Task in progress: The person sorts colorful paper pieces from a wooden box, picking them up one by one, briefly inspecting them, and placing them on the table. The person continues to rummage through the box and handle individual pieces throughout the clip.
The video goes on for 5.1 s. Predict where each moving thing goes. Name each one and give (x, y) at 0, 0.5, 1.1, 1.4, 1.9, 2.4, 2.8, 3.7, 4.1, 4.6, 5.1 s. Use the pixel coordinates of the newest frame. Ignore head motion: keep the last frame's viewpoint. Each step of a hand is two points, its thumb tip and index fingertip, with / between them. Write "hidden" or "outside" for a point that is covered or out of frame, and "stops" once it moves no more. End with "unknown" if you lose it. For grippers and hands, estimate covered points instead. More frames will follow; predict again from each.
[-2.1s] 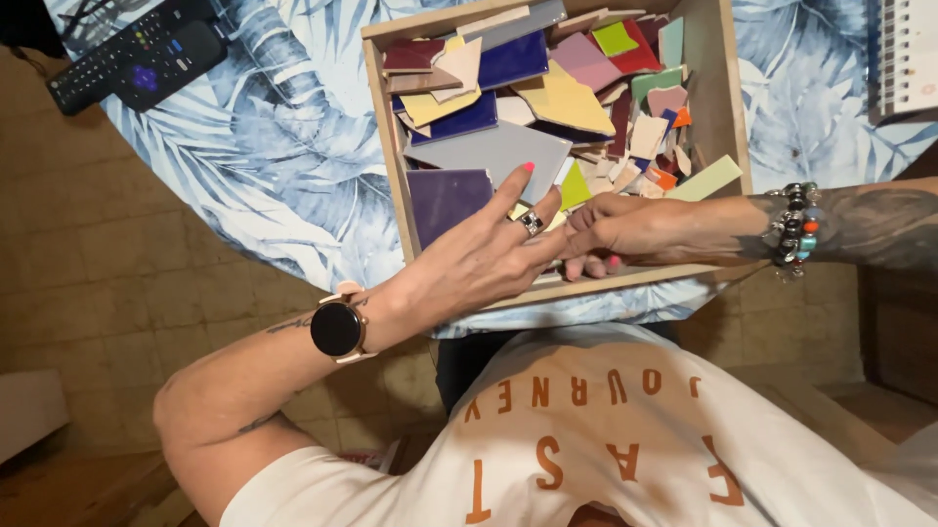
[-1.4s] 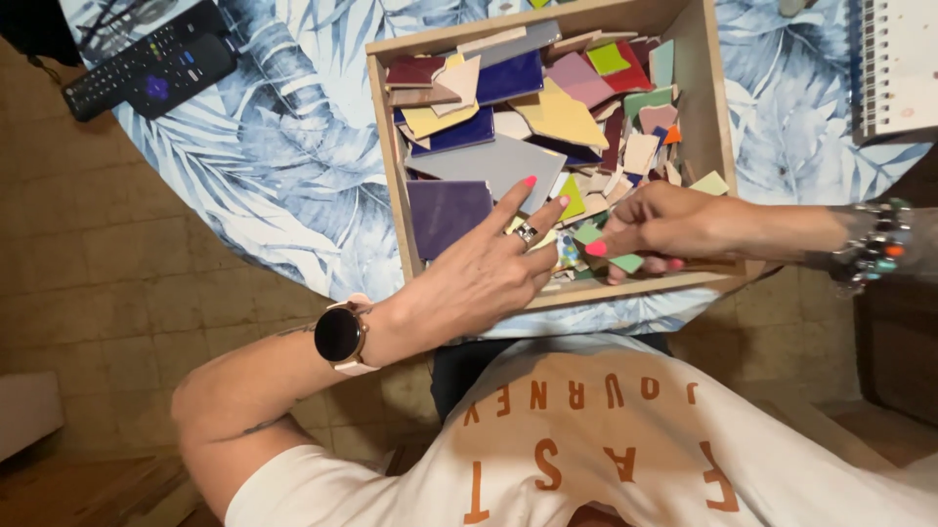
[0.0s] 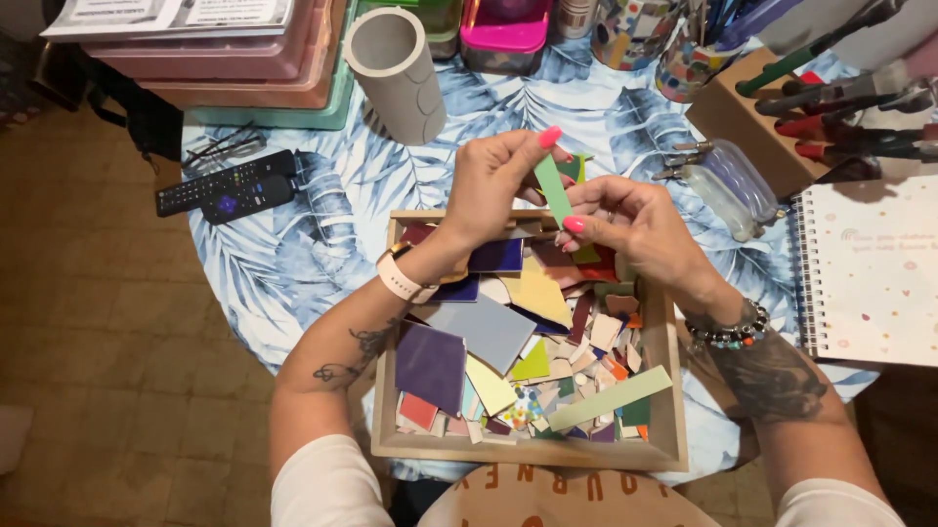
short mint green tile strip: (553, 189) (612, 134) (605, 137) (599, 147) (592, 151) (583, 167) (585, 172) stops
large lime green tile piece: hidden (545, 166) (549, 182) (559, 180) (506, 162) (503, 169) (505, 178) (493, 180) stops
long pale green tile strip: (610, 398) (610, 398) (610, 398) (610, 398) (610, 398) (610, 398) (610, 398) (610, 398) (583, 426) (633, 416) (595, 411)
left hand: (553, 131)/(565, 154) (551, 150)/(557, 129) (553, 172)/(538, 164) (559, 181)/(548, 169) (497, 156)/(493, 152) (491, 168)/(485, 162) (529, 164)/(504, 141) (517, 201)/(512, 172) (563, 332)/(565, 295) (563, 378)/(623, 317) (519, 283)/(545, 229)
right hand: (567, 227)/(563, 199) (643, 139)/(635, 135) (630, 145)/(627, 138) (623, 153)/(620, 145) (620, 157)/(615, 148) (611, 171)/(607, 162) (607, 171)/(606, 164) (645, 206)/(645, 188) (614, 416)/(620, 398) (706, 420)/(679, 398) (669, 408)/(647, 409)

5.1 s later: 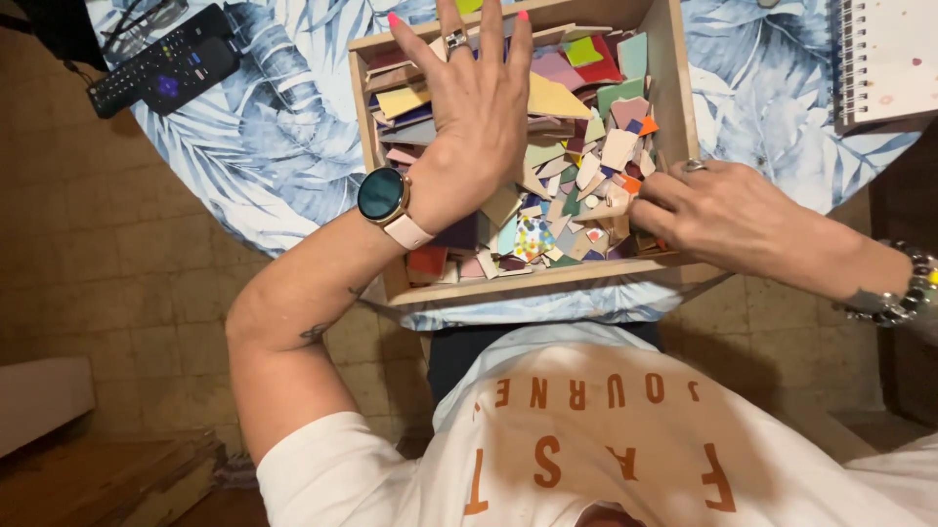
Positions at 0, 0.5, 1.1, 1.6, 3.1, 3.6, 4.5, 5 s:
long pale green tile strip: (604, 214) (595, 136) (595, 111) (599, 95) (655, 57) (664, 98) (727, 124) (702, 142)
square mint green tile piece: (619, 97) (619, 97) (619, 97) hidden hidden hidden hidden outside
left hand: (503, 89)/(524, 10) (499, 76)/outside (514, 114)/(531, 34) (566, 180)/(608, 155) (480, 254)/(521, 244) (503, 207)/(531, 195) (644, 92)/(631, 79) outside
right hand: (683, 198)/(659, 204) (612, 126)/(631, 131) (639, 90)/(652, 115) (607, 83)/(649, 84) (656, 67)/(662, 39) (677, 69)/(670, 85) (782, 116)/(763, 102) (767, 130)/(743, 120)

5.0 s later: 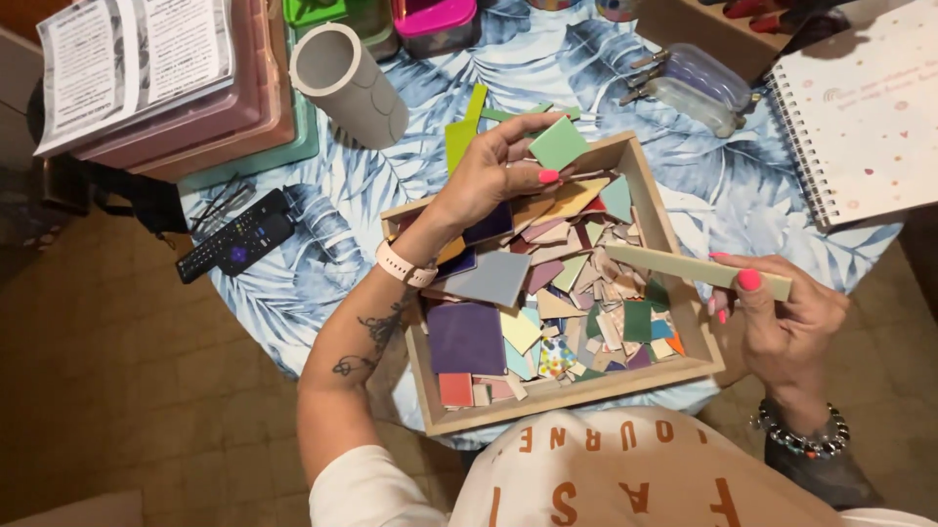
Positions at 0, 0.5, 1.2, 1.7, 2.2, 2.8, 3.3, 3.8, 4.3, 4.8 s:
long pale green tile strip: (696, 271) (678, 275) (722, 261) (653, 204) (642, 247) (679, 333) (684, 337) (653, 281) (677, 268) (485, 297)
square mint green tile piece: (558, 143) (539, 160) (558, 122) stops
left hand: (554, 176)/(563, 119) (553, 179)/(532, 174) (584, 331)/(596, 320) (582, 374)/(607, 313) (570, 377)/(596, 331) (561, 390)/(586, 345) (558, 389)/(584, 351) (562, 387)/(590, 346) (515, 402)/(527, 352) (414, 402)/(380, 365)
right hand: (745, 271)/(724, 259) (723, 267)/(702, 257) (763, 248)/(746, 241) (658, 221)/(656, 202) (650, 274)/(650, 252) (714, 361)/(694, 352) (678, 350)/(680, 352) (650, 297)/(660, 287) (682, 284)/(670, 261) (453, 238)/(451, 268)

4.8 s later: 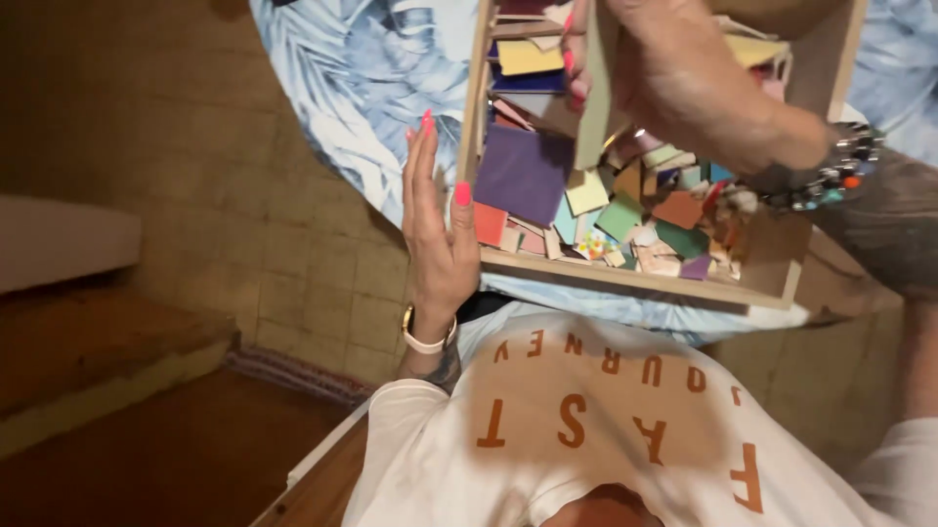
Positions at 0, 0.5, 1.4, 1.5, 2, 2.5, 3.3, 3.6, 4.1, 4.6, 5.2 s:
long pale green tile strip: (595, 95) hidden hidden hidden (625, 213) (629, 151) (646, 160) (643, 137) (710, 202) (740, 229) (776, 225)
large purple square tile: (523, 174) (523, 146) (641, 131) (654, 130) (713, 187) (714, 155) stops
left hand: (458, 191)/(433, 133) (401, 194)/(396, 131) (405, 228)/(406, 150) (408, 229)/(407, 151) (413, 221)/(424, 152) (418, 161)/(437, 99) (460, 147)/(463, 96) (489, 177)/(490, 135) (536, 249)/(529, 217) (534, 236)/(541, 221) (544, 240)/(543, 232)
right hand: outside/(570, 38) (438, 195)/(475, 218) (523, 182)/(561, 201) (551, 169)/(590, 198) (667, 148)/(702, 184) (737, 68)/(739, 130) (578, 199)/(549, 201) (575, 211)/(570, 198) (666, 258)/(666, 239) (703, 258)/(664, 246) (754, 242)/(735, 244)

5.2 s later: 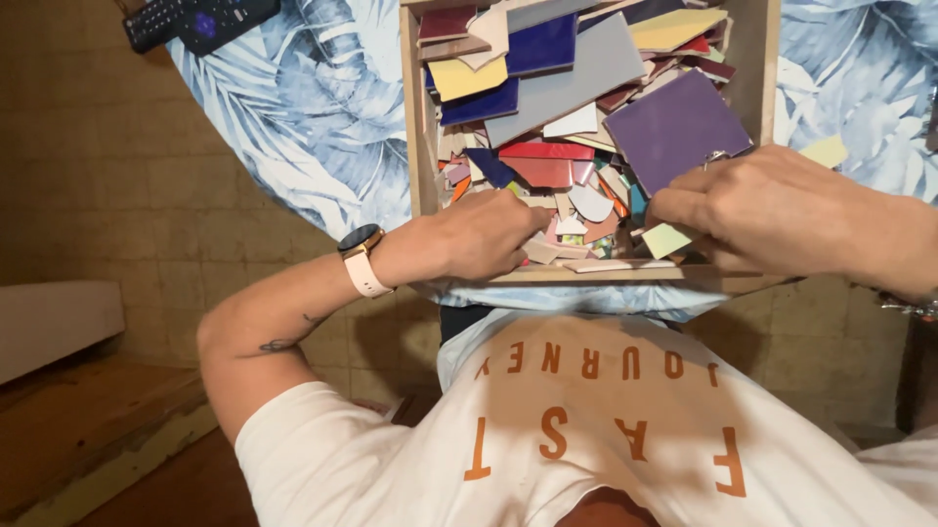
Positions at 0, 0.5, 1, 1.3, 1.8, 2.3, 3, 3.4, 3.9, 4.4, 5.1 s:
long pale green tile strip: (744, 196) (751, 176) (687, 200) (634, 216) (586, 36) outside hidden hidden hidden hidden hidden
left hand: (518, 249)/(515, 241) (562, 200)/(553, 170) (533, 207)/(530, 199) (521, 231)/(521, 220) (470, 117)/(452, 22) (453, 94)/(454, 33) (462, 86)/(464, 50) (474, 93)/(478, 72) (522, 174)/(521, 140) (509, 213)/(527, 179) (505, 198)/(518, 174)
right hand: (726, 216)/(707, 222) (712, 220)/(674, 185) (678, 226)/(648, 197) (633, 238)/(604, 211) (517, 143)/(483, 34) outside outside/(426, 8) outside/(441, 11) (500, 47)/(515, 106) (548, 166)/(536, 186) (549, 189)/(558, 199)

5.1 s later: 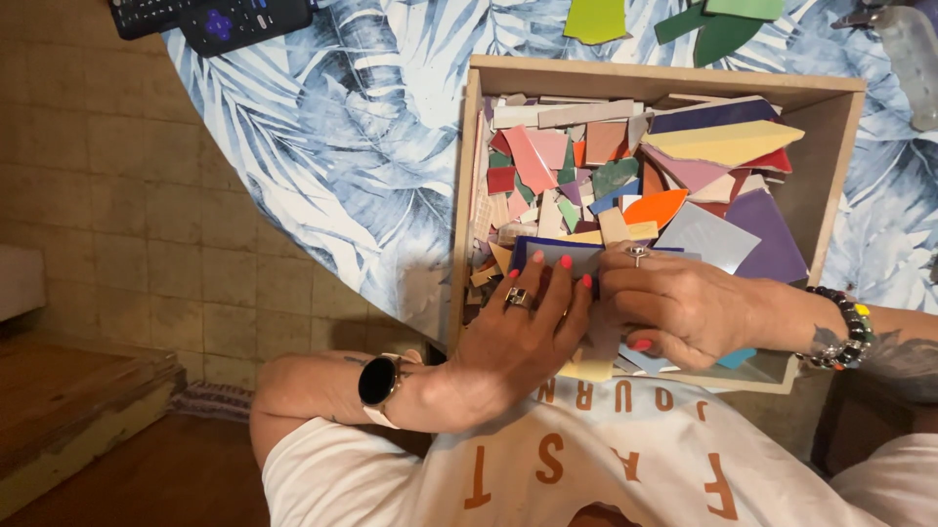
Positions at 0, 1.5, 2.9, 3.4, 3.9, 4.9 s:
pair of black remote controls: (215, 18) (215, 18) (215, 18) (215, 18) outside outside
left hand: (568, 310)/(584, 286) (577, 174)/(553, 175) (405, 319)/(537, 265) (341, 138)/(260, 55) (252, 64)/outside outside
right hand: (640, 338)/(628, 326) (651, 358)/(645, 349) (621, 385)/(583, 331) (728, 384)/(818, 276) (738, 319)/(791, 231) (769, 262)/(854, 173)

